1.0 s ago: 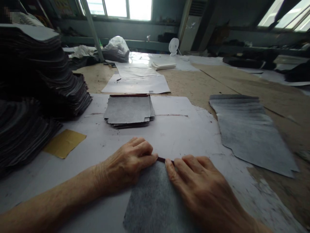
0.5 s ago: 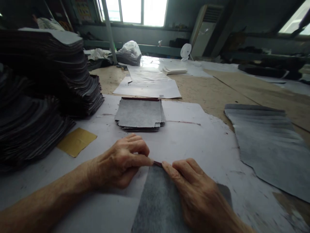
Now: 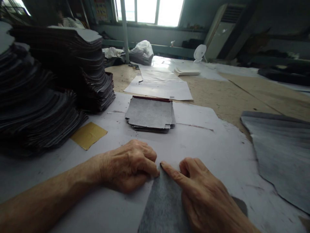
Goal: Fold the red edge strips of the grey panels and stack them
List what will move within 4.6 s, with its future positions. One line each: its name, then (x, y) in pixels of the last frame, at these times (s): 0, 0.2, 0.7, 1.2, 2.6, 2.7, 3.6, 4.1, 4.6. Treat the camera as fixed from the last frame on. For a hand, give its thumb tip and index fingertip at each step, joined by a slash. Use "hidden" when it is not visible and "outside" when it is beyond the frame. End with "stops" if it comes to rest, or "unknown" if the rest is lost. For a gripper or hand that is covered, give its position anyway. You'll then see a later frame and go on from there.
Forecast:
grey panel with red edge strip: (170, 206) (171, 207) (181, 221) (179, 216) outside outside outside outside outside
left hand: (146, 173)/(153, 182) (145, 174)/(153, 182) (147, 173)/(158, 181) (146, 174)/(156, 181) (155, 170)/(160, 173) (158, 157)/(164, 156) (225, 204)/(253, 209) (223, 207)/(257, 213) (221, 207)/(255, 215)
right hand: (189, 186)/(164, 165) (188, 186)/(163, 163) (200, 182)/(186, 170) (170, 164)/(170, 171) (252, 218)/(229, 196) outside/(253, 230) outside/(244, 218) outside/(245, 218) outside/(248, 207)

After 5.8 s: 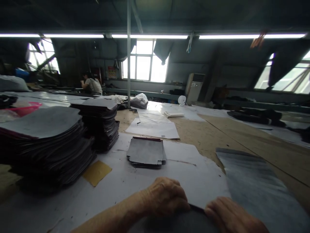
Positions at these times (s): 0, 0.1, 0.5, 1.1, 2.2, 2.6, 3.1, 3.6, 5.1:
grey panel with red edge strip: (186, 221) (185, 213) (158, 162) (147, 153) (149, 151) (148, 151) stops
left hand: (188, 207)/(188, 209) (178, 194)/(179, 197) (144, 141)/(144, 145) (129, 132)/(130, 135) (151, 152)/(150, 152) (149, 151)/(149, 153) (137, 135)/(139, 133) (136, 133)/(139, 132) (135, 136)/(138, 135)

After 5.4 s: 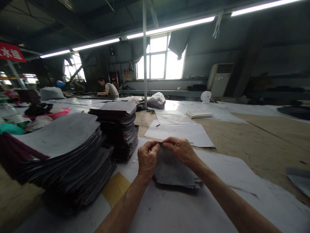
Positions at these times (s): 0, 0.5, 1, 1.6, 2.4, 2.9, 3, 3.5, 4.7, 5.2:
left hand: (159, 144)/(160, 143) (161, 145)/(161, 147) (161, 145)/(159, 148) (161, 150)/(162, 152) (159, 146)/(159, 146) (154, 147)/(153, 141) (158, 150)/(157, 141) (182, 163)/(175, 149) (177, 159)/(175, 155) (181, 174)/(177, 162)
right hand: (164, 143)/(161, 144) (165, 146)/(163, 148) (163, 144)/(160, 145) (162, 143)/(159, 144) (172, 146)/(171, 146) (185, 144)/(187, 145) (185, 146)/(186, 145) (186, 148)/(187, 145) (179, 150)/(180, 148) (180, 151)/(182, 149)

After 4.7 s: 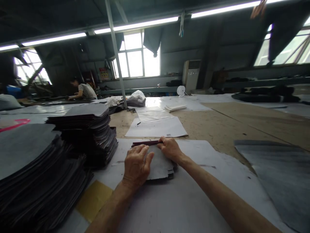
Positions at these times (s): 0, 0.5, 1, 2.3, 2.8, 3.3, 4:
fanned batch of grey panels: (279, 181) (279, 181) (279, 181) outside outside outside (299, 224)
left hand: (151, 152)/(150, 149) (157, 164)/(154, 154) (164, 165)/(158, 152) unknown
right hand: (155, 143)/(157, 141) (157, 144)/(159, 141) (264, 215)/(261, 204) outside outside outside outside

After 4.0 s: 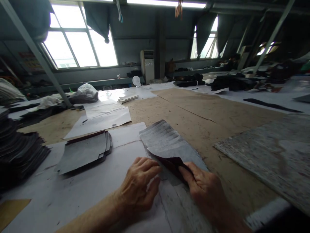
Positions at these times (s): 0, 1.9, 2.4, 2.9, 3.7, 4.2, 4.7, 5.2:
grey panel with red edge strip: (172, 152) (275, 131) (202, 180) outside outside outside outside outside
right hand: (181, 165)/(179, 171) (290, 107)/(284, 112) unknown

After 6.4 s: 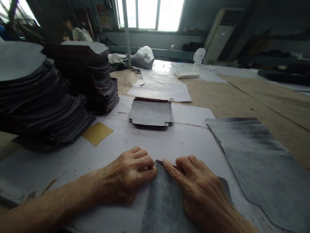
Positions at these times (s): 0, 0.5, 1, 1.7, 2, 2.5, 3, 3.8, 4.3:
grey panel with red edge strip: (174, 201) (172, 199) (177, 209) (198, 222) (190, 216) (212, 227) (207, 220) (206, 220) (193, 220)
left hand: (144, 176)/(159, 175) (144, 178)/(157, 175) (144, 176)/(157, 177) (168, 182)/(183, 169) (167, 172)/(176, 157) (217, 180)/(227, 181) (214, 186)/(234, 186) (216, 191)/(235, 191) (210, 184)/(217, 181)
right hand: (182, 175)/(163, 161) (181, 176)/(157, 160) (190, 173)/(171, 164) (246, 229)/(221, 207) (238, 228)/(219, 206) (270, 232)/(243, 195) (253, 217)/(227, 186) (256, 212)/(232, 189) (277, 214)/(253, 197)

